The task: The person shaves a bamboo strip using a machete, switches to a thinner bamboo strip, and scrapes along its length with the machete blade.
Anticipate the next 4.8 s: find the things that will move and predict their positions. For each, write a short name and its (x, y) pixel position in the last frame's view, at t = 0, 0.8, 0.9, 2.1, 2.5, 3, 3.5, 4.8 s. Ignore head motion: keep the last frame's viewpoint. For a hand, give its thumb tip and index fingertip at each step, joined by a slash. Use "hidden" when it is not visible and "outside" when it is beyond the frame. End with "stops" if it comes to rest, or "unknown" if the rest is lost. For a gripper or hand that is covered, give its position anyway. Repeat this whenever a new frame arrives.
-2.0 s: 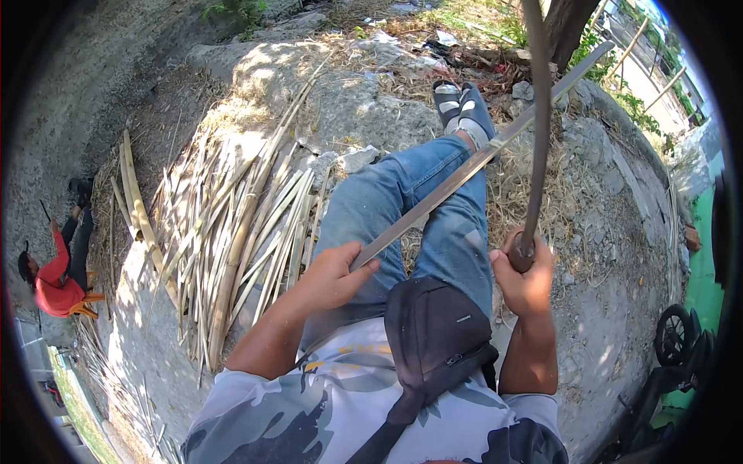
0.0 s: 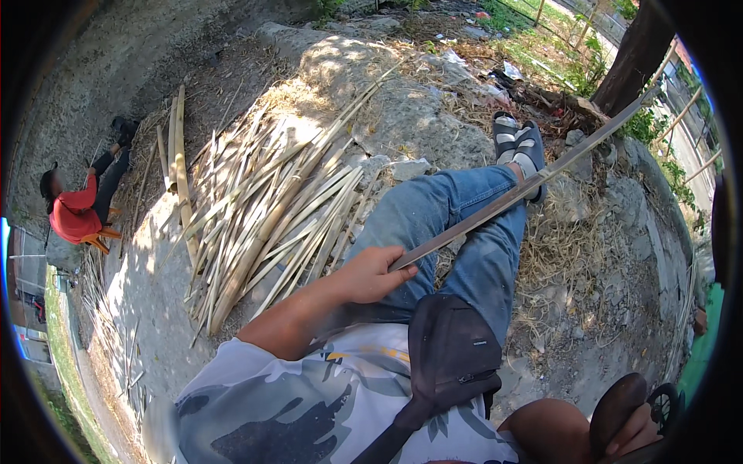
machete with a wooden handle: (621, 415) (544, 187) (524, 180) (448, 232) (542, 206) (556, 193) (543, 191) (493, 217)
long bamboo strip: (528, 186) (541, 162) (551, 157) (552, 188) (536, 198) (530, 196) (532, 185) (520, 191)
left hand: (418, 272)/(404, 274) (398, 265)/(387, 267) (396, 263)/(385, 265) (395, 272)/(383, 270) (398, 276)/(379, 273) (383, 275)/(366, 274) (380, 267)/(366, 266) (392, 298)/(383, 282)

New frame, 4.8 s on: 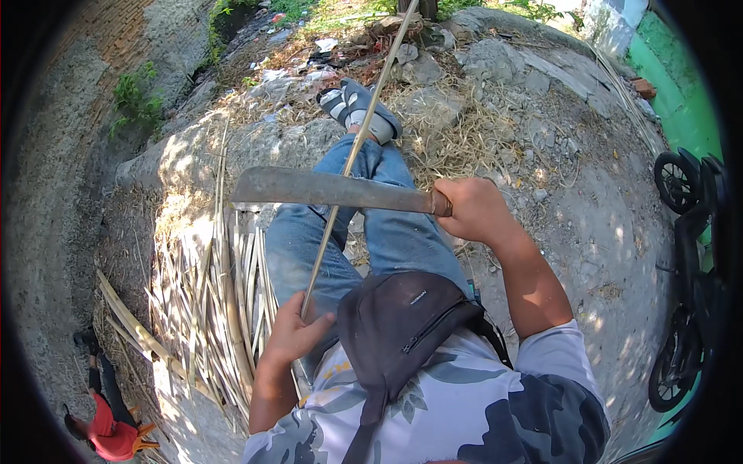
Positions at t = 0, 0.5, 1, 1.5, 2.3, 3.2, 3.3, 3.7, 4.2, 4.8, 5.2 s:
machete with a wooden handle: (348, 191) (372, 117) (337, 249) (321, 267) (326, 271) (337, 276) (338, 276) (351, 288) (336, 273) (338, 267) (324, 256)
long bamboo strip: (356, 148) (376, 149) (391, 153) (377, 140) (381, 145) (408, 147) (408, 147) (418, 152) (380, 152) (428, 148) (389, 143)
left hand: (332, 317)/(317, 311) (323, 326)/(313, 320) (332, 322)/(319, 317) (336, 298)/(326, 294) (334, 296)/(330, 277) (339, 298)/(344, 280) (338, 298)/(343, 281) (331, 310)/(337, 294) (338, 300)/(333, 295) (339, 290)/(341, 272) (339, 289)/(336, 285)
right hand: (437, 216)/(441, 201) (447, 186)/(452, 172) (425, 237)/(426, 223) (399, 254)/(398, 237) (409, 253)/(407, 236) (425, 255)/(430, 241) (425, 254)/(431, 241) (436, 262)/(436, 246) (426, 255)/(428, 238) (434, 255)/(437, 242) (417, 247)/(424, 236)

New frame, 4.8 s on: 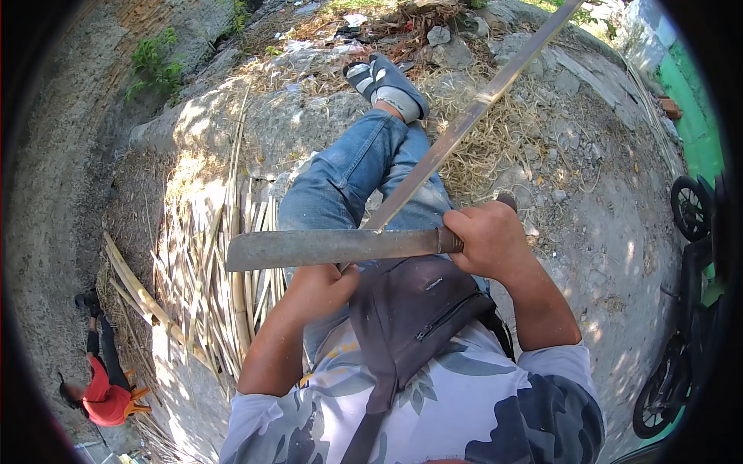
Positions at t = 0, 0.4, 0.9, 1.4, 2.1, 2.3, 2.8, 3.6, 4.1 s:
machete with a wooden handle: (354, 245) (341, 232) (408, 152) (415, 81) (430, 82) (349, 200) (350, 226) (338, 241) (334, 234)
long bamboo strip: (457, 132) (419, 122) (299, 127) (417, 137) (397, 137) (407, 140) (427, 135) (413, 132) (416, 133)
left hand: (352, 269)/(356, 250) (352, 267)/(349, 262) (310, 279)/(300, 279) (329, 302)/(320, 301) (326, 305)/(320, 302) (336, 304)/(328, 300) (348, 298)/(338, 292) (343, 284)/(338, 277) (341, 297)/(334, 289)
right hand: (453, 242)/(458, 230) (437, 232)/(446, 222) (491, 220)/(502, 211) (484, 173)/(493, 166) (482, 177)/(491, 168) (443, 224)/(450, 212) (442, 236)/(447, 223) (426, 235)/(432, 223) (430, 232)/(436, 219)

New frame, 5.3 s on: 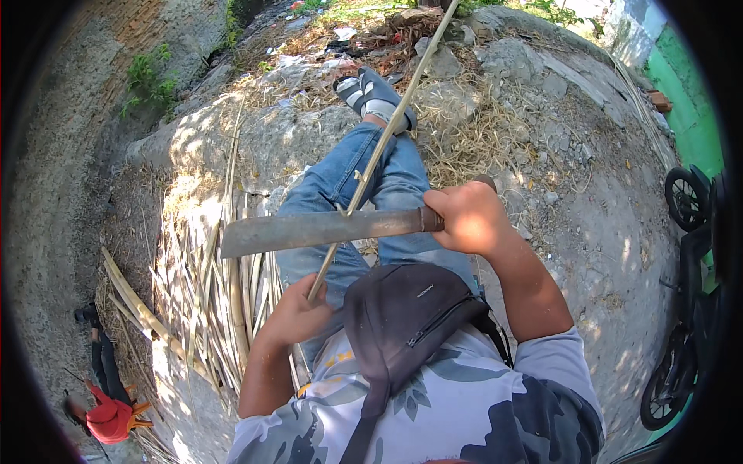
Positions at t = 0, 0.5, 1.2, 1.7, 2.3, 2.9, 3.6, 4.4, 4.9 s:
machete with a wooden handle: (342, 227) (355, 168) (342, 221) (355, 222) (414, 94) (405, 128) (417, 139) (437, 125) (406, 167)
long bamboo strip: (383, 142) (399, 142) (395, 135) (390, 131) (379, 134) (403, 164) (395, 177) stops
left hand: (328, 310)/(322, 299) (324, 311)/(317, 304) (332, 317)/(321, 310) (331, 312)/(322, 305) (325, 324)/(315, 315) (325, 337)/(322, 328) (307, 352)/(300, 343) (298, 348)/(288, 341) (307, 330)/(280, 316)
right hand: (432, 225)/(435, 211) (447, 203)/(454, 188) (434, 252)/(434, 230) (440, 241)/(448, 221) (465, 174)/(486, 164) (467, 182)/(490, 172) (484, 189)/(504, 170) (497, 177)/(517, 163) (477, 207)/(498, 181)

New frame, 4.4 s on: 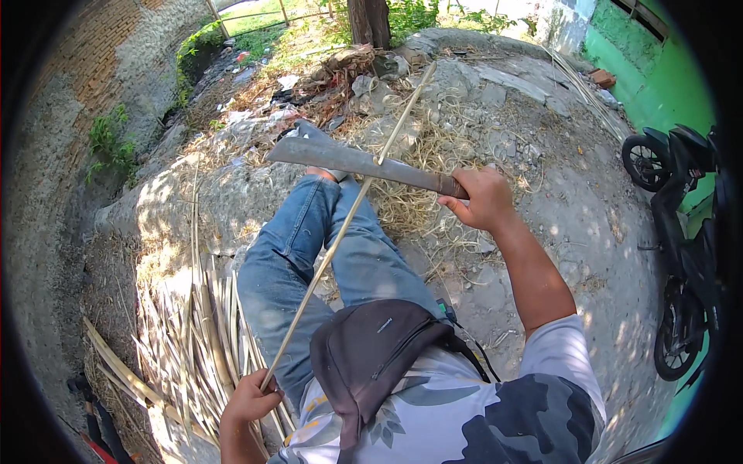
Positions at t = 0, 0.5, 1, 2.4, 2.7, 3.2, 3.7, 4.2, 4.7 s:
machete with a wooden handle: (371, 165) (347, 211) (355, 232) (383, 185) (385, 185) (403, 183) (365, 242) (405, 181) (381, 229)
long bamboo strip: (348, 220) (345, 221) (347, 258) (335, 273) (335, 278) (343, 287) (337, 278) (343, 290) (349, 280)
left hand: (283, 396)/(272, 392) (289, 379)/(261, 369) (306, 341)/(288, 324) (300, 346)/(296, 350) (299, 353)/(296, 354) (297, 360)/(294, 362) (299, 350)/(297, 352) (292, 366)/(289, 369) (302, 353)/(296, 356)
right hand: (437, 202)/(456, 183) (421, 235)/(438, 205) (429, 260)/(446, 230) (442, 221)/(464, 208) (444, 232)/(462, 216) (458, 219)/(479, 207) (436, 254)/(454, 231) (463, 225)/(482, 212) (465, 246)/(469, 234)

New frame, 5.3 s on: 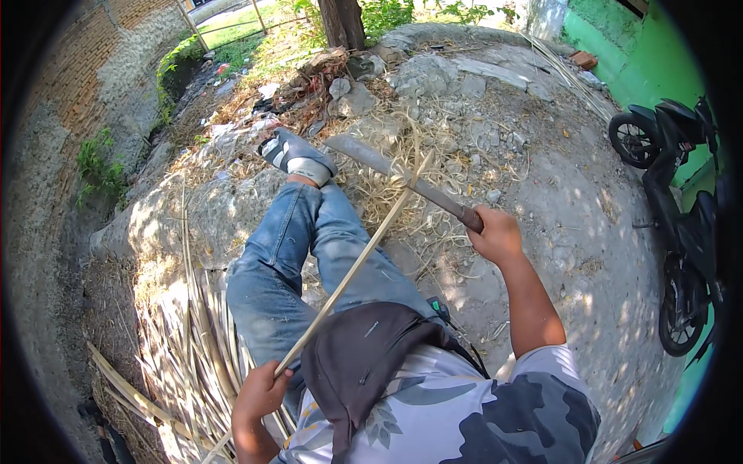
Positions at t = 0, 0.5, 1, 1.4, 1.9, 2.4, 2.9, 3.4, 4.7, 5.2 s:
machete with a wooden handle: (406, 179) (399, 197) (413, 183) (407, 199) (416, 189) (374, 232) (419, 187) (368, 255) (420, 184) (366, 256)
long bamboo strip: (334, 297) (333, 301) (337, 305) (338, 305) (331, 304) (329, 304) (331, 310) (329, 311) (325, 314) (326, 307)
right hand: (468, 230)/(474, 219) (448, 245)/(460, 235) (468, 232)/(473, 224) (466, 248)/(472, 240) (468, 238)/(472, 230) (454, 251)/(457, 244) (467, 247)/(470, 241) (449, 256)/(454, 248) (462, 245)/(464, 238) (448, 258)/(451, 251)

